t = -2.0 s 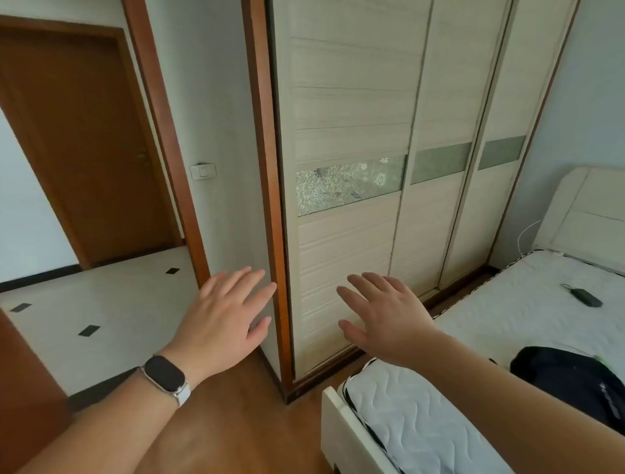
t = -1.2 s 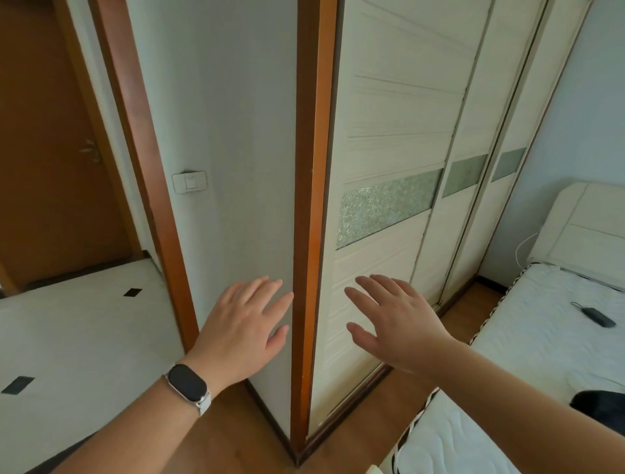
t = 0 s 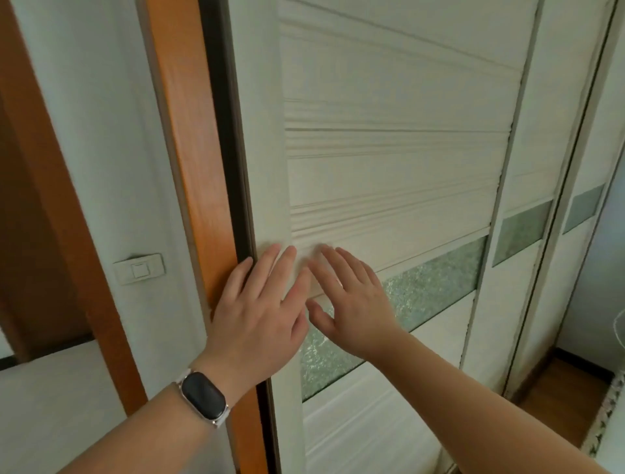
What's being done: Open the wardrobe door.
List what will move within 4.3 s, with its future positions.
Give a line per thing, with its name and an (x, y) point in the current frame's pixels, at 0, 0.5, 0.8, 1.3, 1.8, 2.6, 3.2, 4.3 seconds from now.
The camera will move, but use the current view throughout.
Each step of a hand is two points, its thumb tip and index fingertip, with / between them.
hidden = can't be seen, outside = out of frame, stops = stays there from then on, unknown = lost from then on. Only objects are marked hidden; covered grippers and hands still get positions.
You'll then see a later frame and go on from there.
cream sliding wardrobe door: (405, 230) (386, 238) (383, 246) (393, 243) (432, 226) (469, 210) (489, 206) (523, 194)
left hand: (299, 302)/(299, 268) (291, 296)/(292, 263) (292, 295)/(289, 267) (321, 285)/(314, 266) (371, 268)/(369, 249) (427, 246)/(426, 234) (450, 236)/(447, 235) (485, 225)/(483, 221)
right hand: (309, 296)/(313, 258) (302, 276)/(311, 243) (302, 276)/(310, 241) (324, 271)/(330, 236) (377, 255)/(383, 223) (426, 235)/(429, 212) (446, 229)/(450, 207) (482, 217)/(485, 198)

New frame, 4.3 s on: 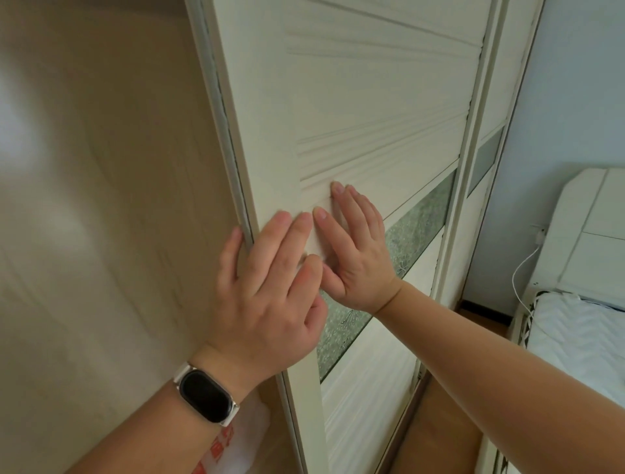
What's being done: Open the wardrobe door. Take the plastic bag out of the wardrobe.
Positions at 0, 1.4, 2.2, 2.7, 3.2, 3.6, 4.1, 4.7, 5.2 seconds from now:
cream sliding wardrobe door: (386, 191) (319, 279) hidden hidden hidden hidden hidden hidden hidden
white plastic bag with red print: (232, 442) (232, 442) (232, 442) (232, 442) (267, 409) (268, 404) (264, 414) (186, 473) outside
left hand: (309, 277)/(307, 265) outside/(135, 466) outside outside outside/(123, 463) outside outside outside outside
right hand: (310, 248)/(315, 199) outside/(203, 434) outside outside outside outside outside (136, 472)/(142, 472) outside

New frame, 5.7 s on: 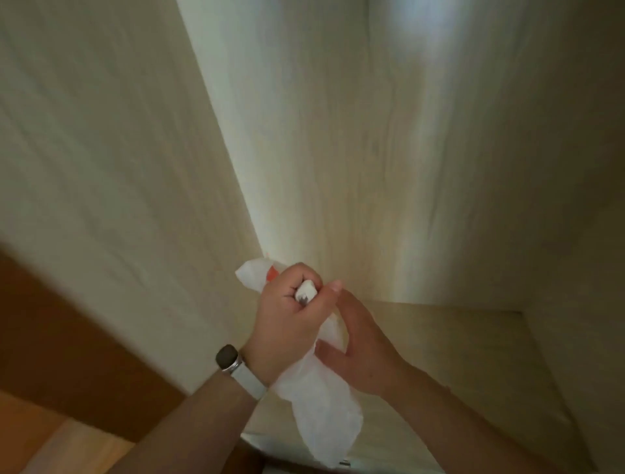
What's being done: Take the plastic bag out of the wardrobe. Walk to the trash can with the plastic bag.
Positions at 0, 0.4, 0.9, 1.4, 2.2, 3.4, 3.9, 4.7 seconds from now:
white plastic bag with red print: (314, 376) (276, 466) outside outside hidden hidden hidden hidden
left hand: (337, 280)/(317, 297) (256, 346)/(242, 354) outside outside unknown
right hand: (309, 336)/(314, 287) (254, 374)/(250, 366) outside outside unknown

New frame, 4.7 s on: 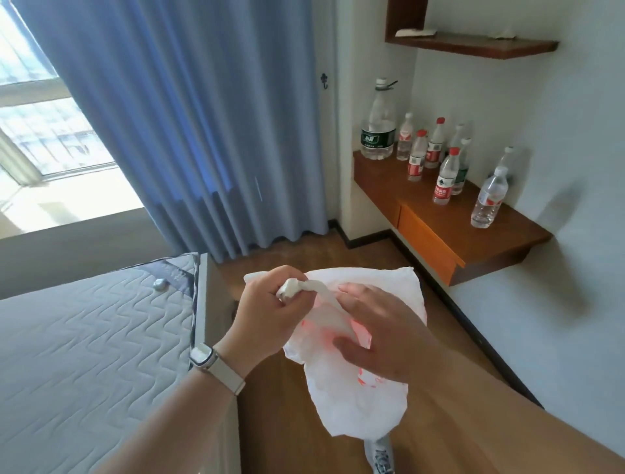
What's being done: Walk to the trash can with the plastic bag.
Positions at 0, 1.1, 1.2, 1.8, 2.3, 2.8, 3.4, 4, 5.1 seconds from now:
white plastic bag with red print: (347, 360) (302, 180) (292, 172) (260, 141) (254, 123) (228, 123) (163, 130) (118, 141) (24, 157)
left hand: (310, 289)/(315, 288) (277, 159)/(280, 148) (267, 151)/(269, 141) (242, 123)/(241, 120) (235, 110)/(235, 108) (210, 109)/(208, 108) (135, 111)/(137, 120) (83, 125)/(85, 131) outside
right hand: (331, 336)/(329, 296) (295, 181)/(290, 165) (286, 174)/(281, 159) (256, 140)/(253, 131) (245, 123)/(239, 119) (219, 127)/(212, 126) (150, 132)/(141, 128) (103, 147)/(91, 146) (15, 164)/outside

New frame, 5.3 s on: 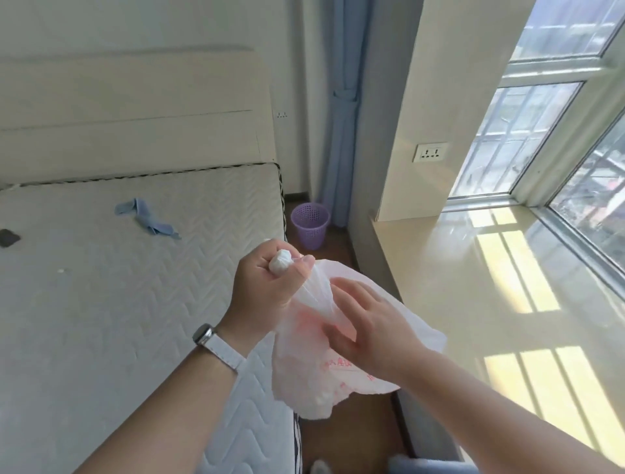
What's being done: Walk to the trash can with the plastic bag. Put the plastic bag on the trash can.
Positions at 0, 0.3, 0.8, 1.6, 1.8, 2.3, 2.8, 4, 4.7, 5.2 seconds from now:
white plastic bag with red print: (327, 350) (325, 280) (343, 199) (343, 139) (329, 128) (302, 125) (304, 156) (307, 201) (311, 211) (308, 214)
left hand: (308, 255)/(298, 267) (303, 196)/(294, 208) (331, 140)/(326, 147) (328, 102)/(324, 105) (318, 98)/(315, 101) (295, 106)/(293, 107) (299, 141)/(298, 140) (307, 191)/(305, 192) (311, 206)/(310, 206) (309, 207)/(309, 207)
right hand: (326, 325)/(326, 285) (325, 263)/(326, 232) (340, 190)/(341, 174) (338, 137)/(338, 126) (327, 130)/(328, 119) (304, 130)/(306, 124) (307, 164)/(308, 159) (306, 206)/(305, 206) (313, 215)/(316, 208) (310, 218)/(313, 210)

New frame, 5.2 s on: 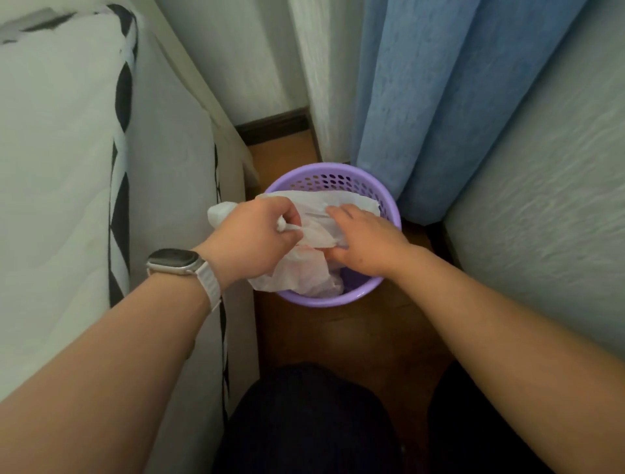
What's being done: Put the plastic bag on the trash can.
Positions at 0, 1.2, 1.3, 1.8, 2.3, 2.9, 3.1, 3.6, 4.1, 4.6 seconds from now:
white plastic bag with red print: (308, 242) (307, 249) (303, 246) (305, 246) (330, 243) (325, 251) (322, 253) (317, 252) (332, 252) (329, 243)
left hand: (304, 225)/(303, 226) (292, 195)/(287, 205) (297, 193)/(292, 202) (313, 183)/(310, 195) (289, 180)/(290, 181) (310, 228)/(307, 231) (321, 212)/(315, 222) (324, 182)/(318, 191) (332, 253)/(327, 216) (297, 194)/(283, 201)
right hand: (320, 246)/(326, 203) (322, 248)/(333, 249) (305, 273)/(310, 251) (324, 281)/(332, 284) (410, 238)/(416, 245) (410, 246)/(399, 248) (402, 236)/(384, 237) (349, 263)/(356, 252) (398, 246)/(415, 247) (405, 244)/(425, 247)

